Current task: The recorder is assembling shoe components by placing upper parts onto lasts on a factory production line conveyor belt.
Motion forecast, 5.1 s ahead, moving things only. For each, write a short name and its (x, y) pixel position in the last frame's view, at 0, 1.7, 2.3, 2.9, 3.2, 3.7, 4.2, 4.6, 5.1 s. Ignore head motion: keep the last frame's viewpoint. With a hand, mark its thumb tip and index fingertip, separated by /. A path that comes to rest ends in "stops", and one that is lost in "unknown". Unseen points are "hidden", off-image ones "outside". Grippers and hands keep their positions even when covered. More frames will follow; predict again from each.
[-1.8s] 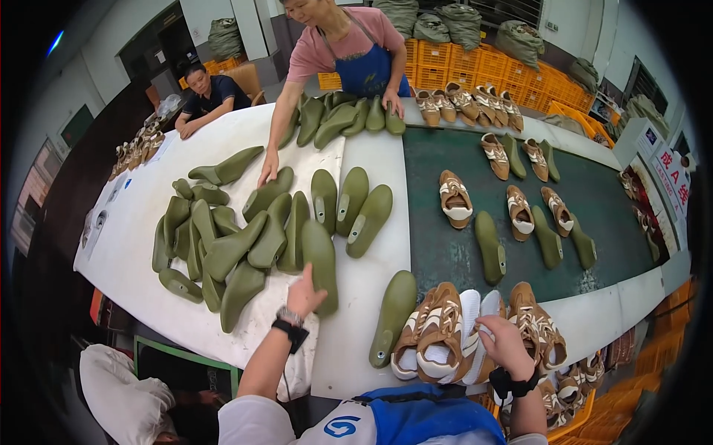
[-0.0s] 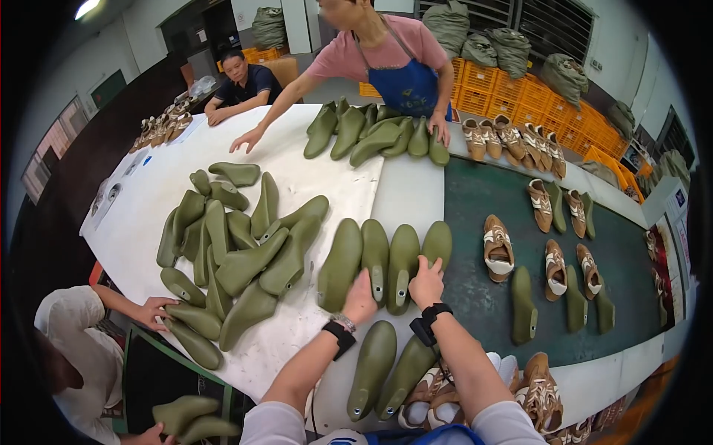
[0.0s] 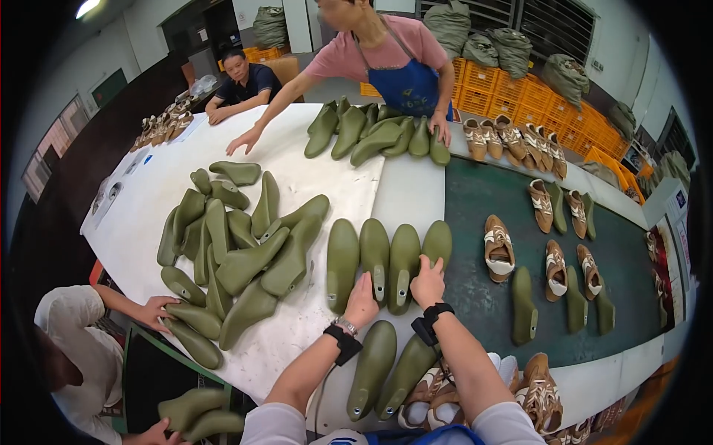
green shoe last: (436, 249) (447, 273) (438, 262) (468, 292) (469, 307) (487, 324) stops
brown and white shoe upper: (457, 395) (457, 395) (457, 395) (457, 395) (457, 395) (451, 393) (468, 392) (488, 401) (500, 358)
left hand: (370, 295)/(368, 274) (392, 402)/(396, 371) (424, 276)/(428, 247) (462, 317)/(461, 301) (457, 331)/(458, 314) (432, 401)/(451, 378) (447, 398)/(461, 384) (466, 410)/(473, 394) (397, 420)/(402, 397)
right hand: (419, 280)/(422, 257) outside/(486, 436) outside outside outside outside/(478, 444) outside outside/(478, 443) (513, 395)/(519, 373)

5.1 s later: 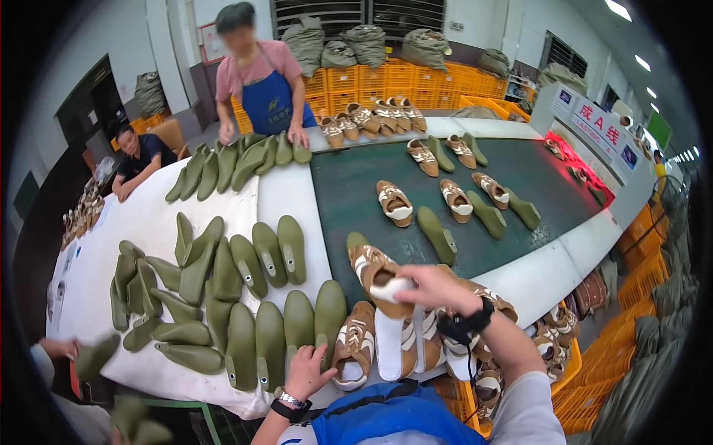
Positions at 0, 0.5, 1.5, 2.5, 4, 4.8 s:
brown and white shoe upper: (379, 278) (336, 232) (354, 213) stops
brown and white shoe upper: hidden hidden (451, 310) (448, 291) (421, 324) (432, 309)
left hand: (333, 370)/(324, 347) (332, 374)/(319, 346) (333, 366)/(321, 335) (392, 340)/(386, 307) (412, 341)/(416, 315) (404, 333)/(417, 301)
right hand: (398, 298)/(396, 281) (338, 244)/(339, 238) (466, 296)/(462, 275) (466, 319)/(473, 294) (439, 343)/(446, 319) (433, 360)/(442, 344)

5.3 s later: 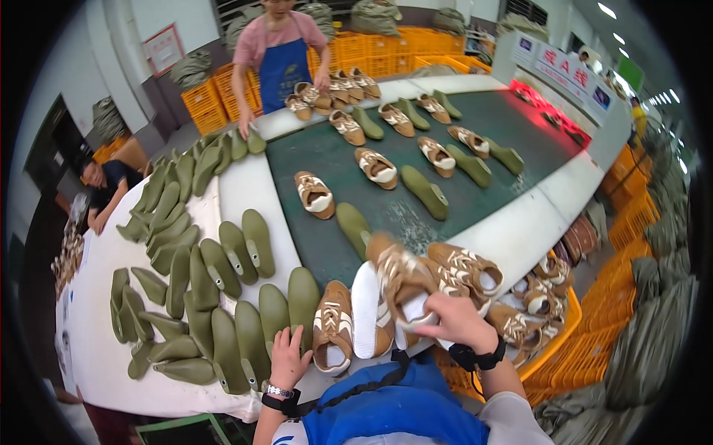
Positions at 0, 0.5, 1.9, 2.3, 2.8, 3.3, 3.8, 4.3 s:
green shoe last: (258, 243) (258, 243) (258, 243) (258, 243) (264, 238) (313, 231) (314, 243) (325, 236)
brown and white shoe upper: (402, 280) (367, 309) (383, 306) (375, 304) (377, 304) (372, 298) (371, 303) (370, 305)
left hand: (310, 354)/(300, 329) (304, 345)/(290, 333) (296, 341)/(288, 340) (276, 303)/(267, 285) (271, 248)/(261, 232) (319, 245)/(316, 232) (330, 260)/(317, 242) (299, 325)/(292, 302)
right hand: (418, 330)/(431, 314) (382, 338)/(389, 320) (385, 354)/(389, 342) (388, 354)/(394, 341) (390, 357)/(401, 346) (391, 355)/(402, 345) (389, 355)/(400, 344) (388, 352)/(397, 340)

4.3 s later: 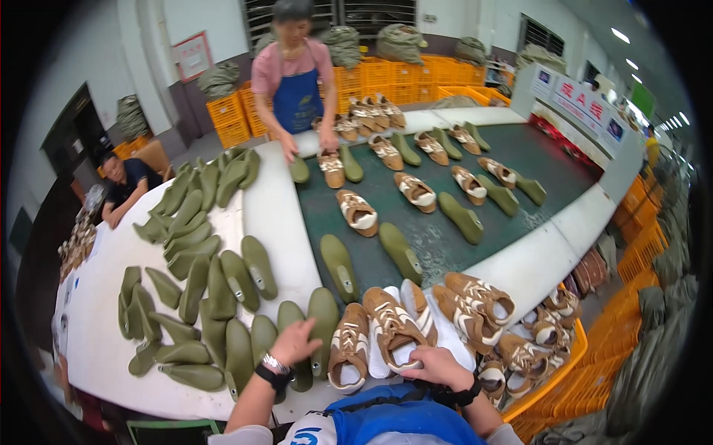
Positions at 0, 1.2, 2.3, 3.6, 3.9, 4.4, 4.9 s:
brown and white shoe upper: (393, 327) (316, 210) (317, 229) (330, 227) stops
brown and white shoe upper: (522, 355) (522, 355) (522, 355) (522, 355) (526, 353) (545, 350) (546, 317)
left hand: (318, 342)/(313, 319) (328, 350)/(312, 344) (326, 358)/(311, 351) (441, 362)/(448, 347) (478, 373)/(487, 359) (490, 377)/(499, 365) (496, 372)/(498, 352)
right hand: (404, 374)/(414, 363) (324, 219)/(327, 219) (325, 246)/(325, 232) (510, 376)/(510, 373) (517, 376)/(521, 373) (544, 369)/(534, 362) (517, 361)/(526, 351)

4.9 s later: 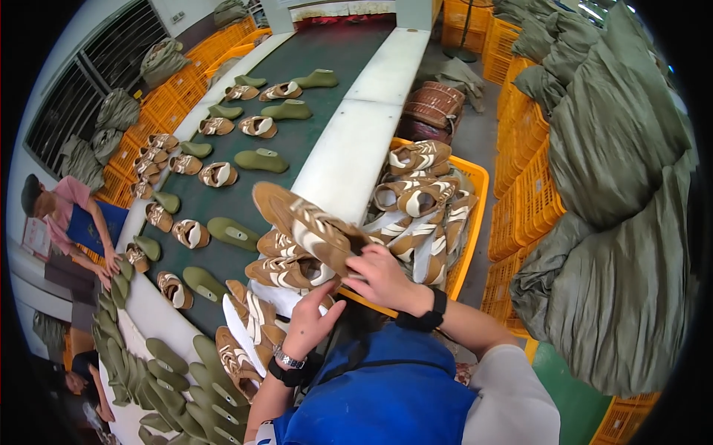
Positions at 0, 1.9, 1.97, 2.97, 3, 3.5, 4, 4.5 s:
brown and white shoe upper: (312, 231) (275, 303) (274, 305) hidden hidden hidden hidden hidden
brown and white shoe upper: hidden (422, 237) (417, 240) (255, 285) (253, 287) (260, 262) (250, 233) (211, 251)
brown and white shoe upper: hidden (389, 227) (389, 227) (387, 227) (387, 227) (410, 182) (264, 273) (237, 300)
brown and white shoe upper: hidden (389, 250) (389, 250) (389, 250) (389, 250) (389, 250) (389, 250) (404, 228)
left hand: (343, 305)/(331, 282) (273, 330)/(259, 308) (273, 329)/(260, 308) (259, 316)/(233, 299) (259, 317)/(232, 301) (269, 300)/(256, 273) (264, 291)/(240, 278) (250, 314)/(225, 305)
right hand: (348, 283)/(349, 267) (426, 237)/(429, 236) (413, 244)/(411, 248) (385, 235)/(386, 239) (386, 234)/(386, 238) (402, 215)/(414, 201) (339, 303)/(326, 299) (409, 237)/(413, 226)

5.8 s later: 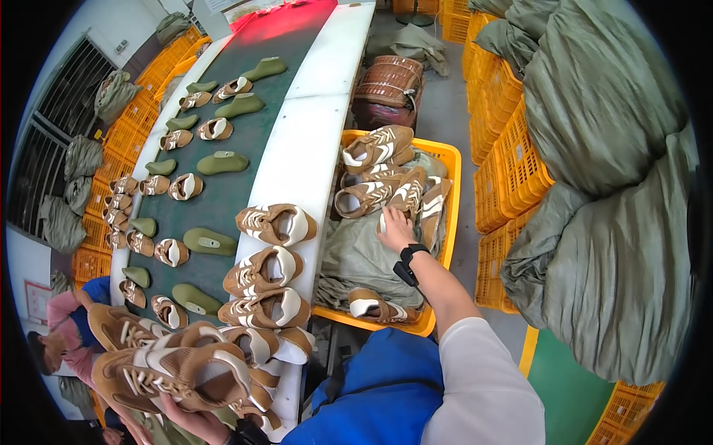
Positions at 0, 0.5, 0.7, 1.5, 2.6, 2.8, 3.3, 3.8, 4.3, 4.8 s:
brown and white shoe upper: (136, 333) (144, 327) (145, 323) (157, 352) (164, 334) (162, 348) (161, 337) (199, 260) (197, 273) (196, 284)
brown and white shoe upper: (139, 384) (139, 375) (140, 375) (155, 389) (153, 365) (153, 381) (157, 372) (192, 310) (187, 318) (183, 325)
brown and white shoe upper: (195, 372) (206, 371) (214, 372) (223, 387) (227, 369) (227, 384) (227, 376) (249, 328) (249, 338) (250, 346)
brown and white shoe upper: (403, 200) (332, 273) stops
brown and white shoe upper: (433, 210) (433, 210) (432, 207) (363, 257) stops
brown and white shoe upper: (377, 148) (377, 148) (377, 148) (373, 145) (390, 261) stops
brown and white shoe upper: hidden hidden hidden (394, 159) (374, 164) (373, 167) (372, 170) (376, 194) (287, 355) (244, 370)
left hand: (165, 397)/(160, 382) (174, 392)/(173, 378) (179, 391)/(174, 379) (200, 415)/(190, 405) (203, 393)/(192, 388) (196, 410)/(194, 404) (202, 398)/(190, 393) (211, 337)/(205, 328) (244, 352)/(268, 331) (210, 365)/(210, 350)
right hand: (380, 228)/(385, 204) (364, 257)/(362, 246) (420, 234)/(433, 222) (352, 175)/(353, 158) (398, 161)/(415, 151) (396, 165)/(417, 158) (390, 176)/(393, 171) (416, 125)/(403, 129) (233, 306)/(241, 282) (362, 188)/(356, 180)

